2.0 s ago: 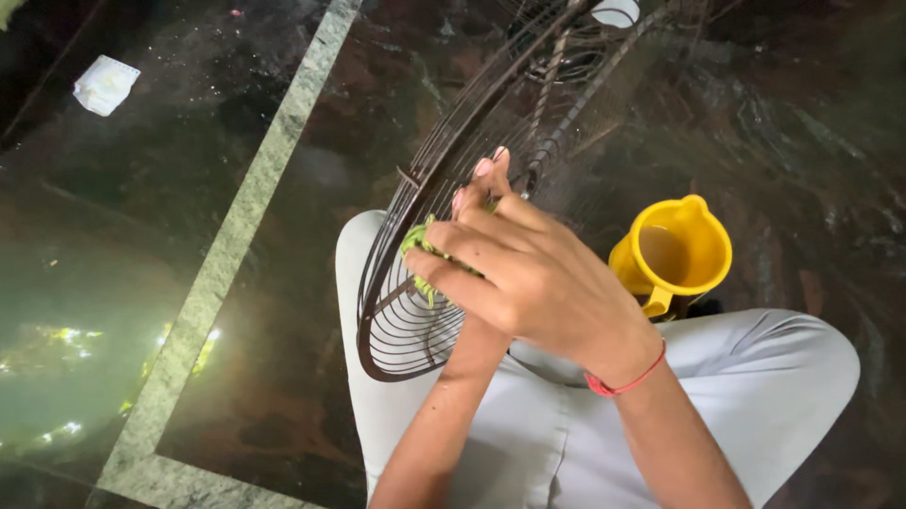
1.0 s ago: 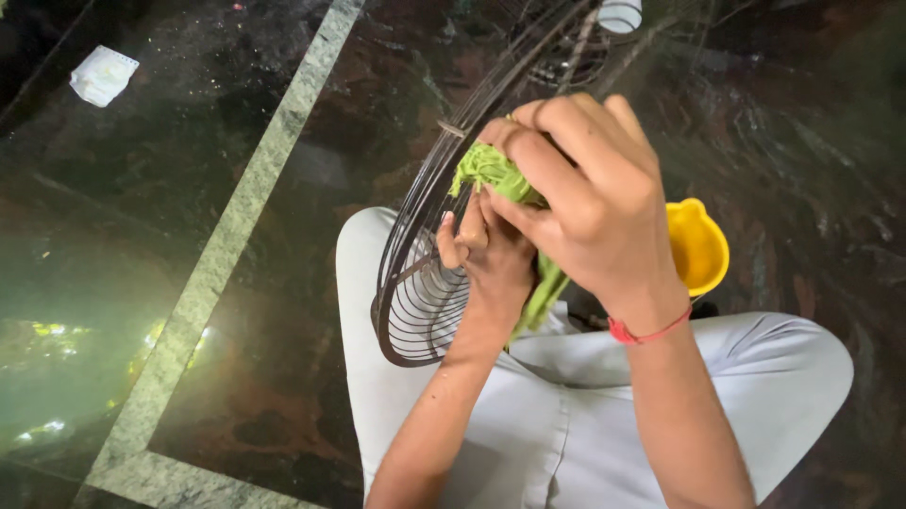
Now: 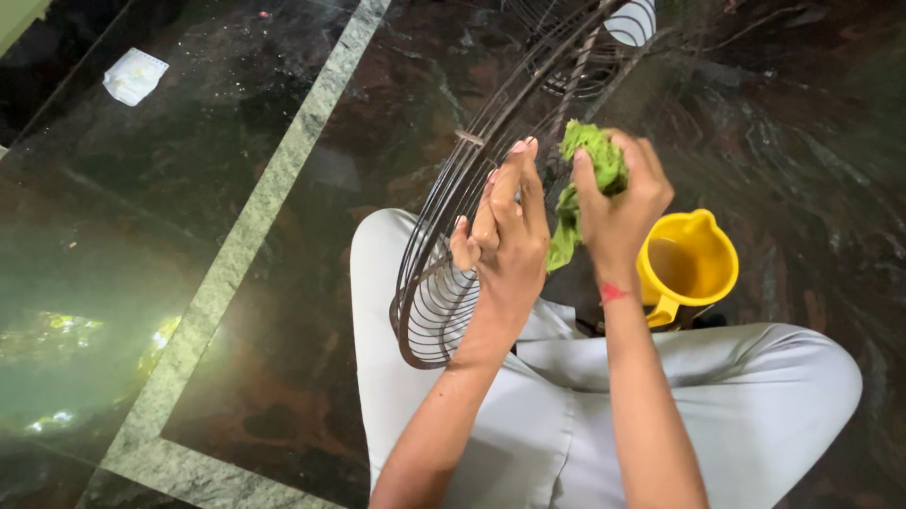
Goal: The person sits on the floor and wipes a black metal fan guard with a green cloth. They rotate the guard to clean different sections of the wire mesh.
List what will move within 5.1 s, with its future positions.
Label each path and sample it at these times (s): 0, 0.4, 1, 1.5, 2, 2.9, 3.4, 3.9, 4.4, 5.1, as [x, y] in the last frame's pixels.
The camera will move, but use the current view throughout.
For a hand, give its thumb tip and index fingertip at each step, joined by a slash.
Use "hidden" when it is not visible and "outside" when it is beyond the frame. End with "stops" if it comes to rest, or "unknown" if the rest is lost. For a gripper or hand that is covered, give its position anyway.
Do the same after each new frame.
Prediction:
black wire fan guard: [503, 163] [515, 172] [544, 193] [536, 175] [475, 172] [502, 174] [493, 176] [496, 173] [492, 173] [487, 173]
green cloth: [589, 170] [600, 159] [581, 226] [649, 157] [557, 195] [584, 185] [580, 192] [568, 188] [563, 193] [578, 203]
left hand: [502, 181]/[517, 157] [514, 179]/[525, 162] [538, 221]/[543, 189] [529, 195]/[544, 168] [492, 187]/[490, 163] [514, 194]/[520, 177] [505, 200]/[507, 174] [511, 194]/[507, 172] [508, 186]/[506, 173] [503, 187]/[498, 173]
right hand: [584, 148]/[607, 132] [591, 132]/[619, 108] [559, 216]/[575, 196] [635, 125]/[670, 103] [548, 196]/[568, 173] [572, 179]/[597, 155] [573, 181]/[598, 159] [559, 185]/[583, 160] [539, 204]/[575, 166] [594, 208]/[580, 186]

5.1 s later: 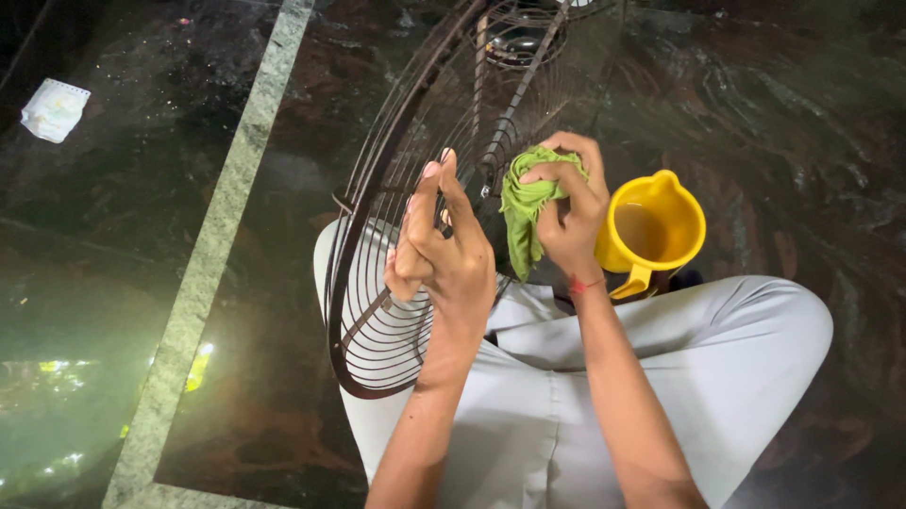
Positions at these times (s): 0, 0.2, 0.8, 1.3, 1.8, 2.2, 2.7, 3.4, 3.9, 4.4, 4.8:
black wire fan guard: [428, 177] [428, 173] [430, 170] [432, 172] [429, 174] [452, 181] [442, 178] [469, 183] [490, 187] stops
green cloth: [531, 191] [533, 188] [530, 172] [525, 165] [548, 156] [543, 167] [500, 192] [552, 177] [566, 177] [571, 174] [571, 167]
left hand: [448, 188]/[439, 175] [442, 197]/[440, 174] [446, 196]/[439, 177] [466, 184]/[439, 176] [441, 198]/[436, 179] [462, 187]/[464, 186] [466, 193]/[451, 181] [475, 187]/[477, 191] [483, 194]/[493, 183] [562, 290]/[520, 225] [547, 224]/[522, 157]
right hand: [548, 194]/[529, 174] [533, 189]/[523, 185] [523, 164]/[566, 138] [484, 182]/[568, 137] [531, 172]/[589, 130] [553, 185]/[561, 139] [505, 214]/[499, 187] [582, 171]/[580, 119] [602, 159]/[563, 120] [608, 161]/[579, 126] [601, 159]/[573, 126]

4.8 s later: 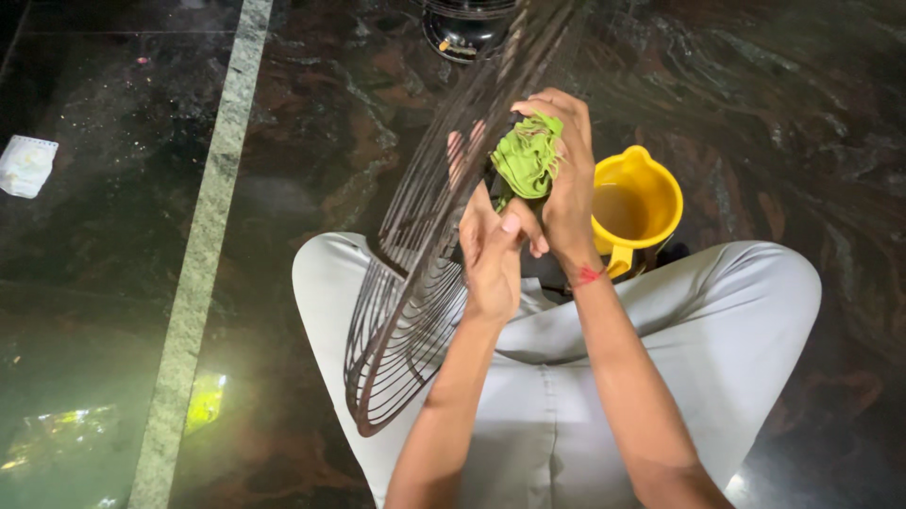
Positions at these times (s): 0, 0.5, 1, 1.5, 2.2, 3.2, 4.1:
black wire fan guard: [450, 191] [440, 192] [424, 199] [447, 209] [439, 213] [458, 211] [415, 206]
green cloth: [525, 158] [546, 130] [493, 193] [536, 138] [509, 187] [552, 155] [508, 107]
left hand: [509, 219]/[479, 155] [455, 200]/[481, 146] [452, 202]/[478, 166] [466, 220]/[505, 220] [458, 223]/[499, 214] [494, 211]/[507, 222] [451, 200]/[494, 169]
right hand: [552, 147]/[523, 117] [547, 144]/[583, 95] [480, 199]/[480, 162] [502, 124]/[543, 86] [494, 189]/[508, 158] [567, 145]/[594, 125] [479, 162]/[541, 94]

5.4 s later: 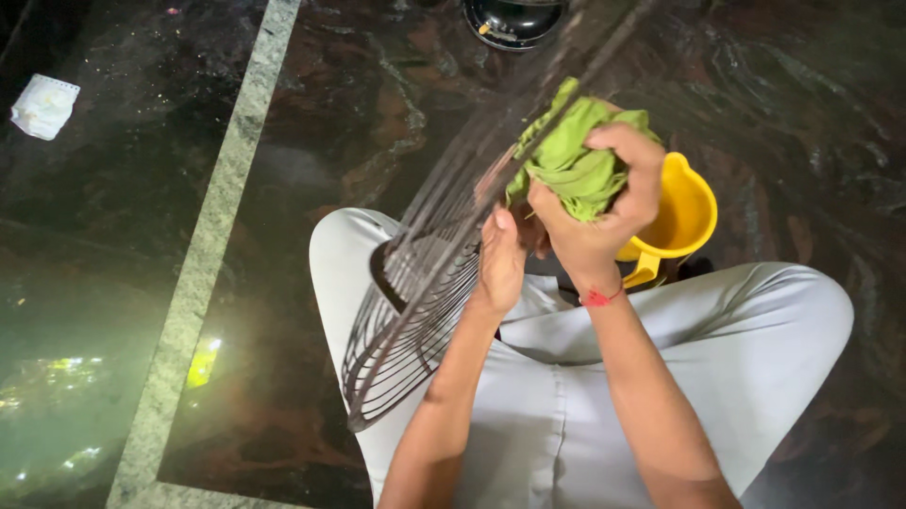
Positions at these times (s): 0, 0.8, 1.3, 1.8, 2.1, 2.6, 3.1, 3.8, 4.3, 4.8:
black wire fan guard: [467, 205] [434, 194] [453, 192] [460, 190] [471, 188] [512, 193] [476, 191] [473, 186] [451, 179] [456, 179]
green cloth: [580, 156] [538, 170] [586, 137] [566, 178] [623, 141] [669, 103] [578, 169] [596, 134] [573, 154] [573, 149]
left hand: [502, 216]/[544, 205] [464, 215]/[505, 180] [475, 209]/[514, 146] [482, 202]/[528, 157] [487, 206]/[523, 148] [520, 206]/[557, 233] [481, 202]/[535, 200] [483, 199]/[522, 144] [459, 202]/[508, 146] [470, 203]/[523, 154]
right hand: [537, 178]/[597, 145] [500, 190]/[542, 160] [561, 156]/[590, 115] [560, 210]/[553, 160] [611, 157]/[635, 114] [631, 110]/[685, 77] [560, 191]/[574, 145] [570, 153]/[604, 112] [557, 179]/[572, 127] [556, 173]/[569, 125]

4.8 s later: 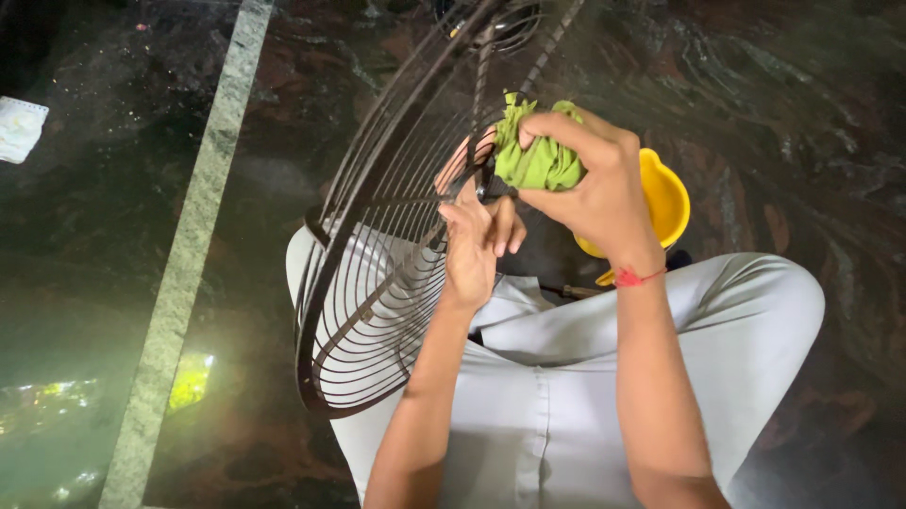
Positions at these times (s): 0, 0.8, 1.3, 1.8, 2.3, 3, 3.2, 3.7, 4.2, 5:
black wire fan guard: [425, 187] [452, 184] [416, 174] [497, 189] [512, 214] [504, 206] [476, 203] [441, 195] [387, 190] [327, 197]
green cloth: [535, 153] [532, 157] [459, 221] [459, 291] [608, 173] [628, 130] [552, 185] [579, 136] [507, 198] [458, 197]
left hand: [439, 210]/[492, 158] [453, 236]/[508, 202] [481, 238]/[474, 191] [462, 265]/[497, 248] [476, 253]/[524, 189] [471, 244]/[538, 225] [458, 236]/[532, 208] [432, 243]/[503, 158] [391, 246]/[443, 150] [322, 240]/[355, 150]
right hand: [521, 177]/[529, 129] [496, 174]/[526, 131] [453, 252]/[451, 201] [438, 311]/[434, 276] [549, 182]/[614, 149] [587, 126]/[635, 95] [512, 196]/[556, 160] [552, 147]/[589, 102] [510, 214]/[510, 169] [451, 224]/[450, 181]

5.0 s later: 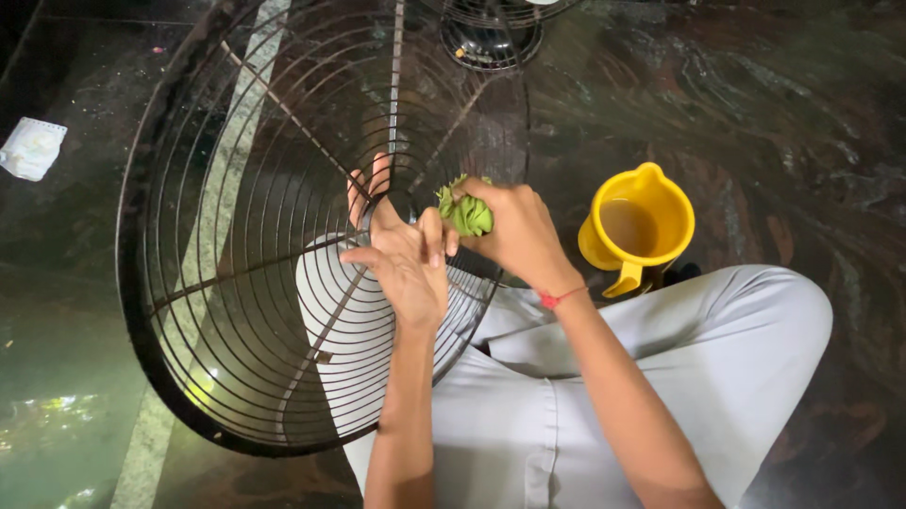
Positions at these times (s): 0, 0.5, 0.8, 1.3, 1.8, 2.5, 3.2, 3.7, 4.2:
black wire fan guard: [340, 212] [325, 209] [314, 210] [306, 207] [311, 214] [328, 233] [323, 239] [284, 283] [296, 281]
green cloth: [466, 211] [477, 263] [493, 200] [474, 221] [489, 208] [528, 223] [475, 260] [426, 263] [442, 252]
left hand: [335, 254]/[367, 167] [315, 249]/[332, 163] [311, 257]/[327, 166] [304, 250]/[324, 164] [295, 247]/[350, 160] [450, 254]/[422, 276] [409, 275]/[364, 248] [371, 276]/[336, 291] [377, 265]/[344, 293]
right hand: [459, 237]/[458, 196] [491, 279]/[467, 250] [496, 224]/[495, 180] [466, 246]/[462, 186] [476, 217]/[483, 158] [491, 239]/[532, 171] [457, 251]/[461, 246] [424, 257]/[414, 245] [444, 253]/[436, 239]

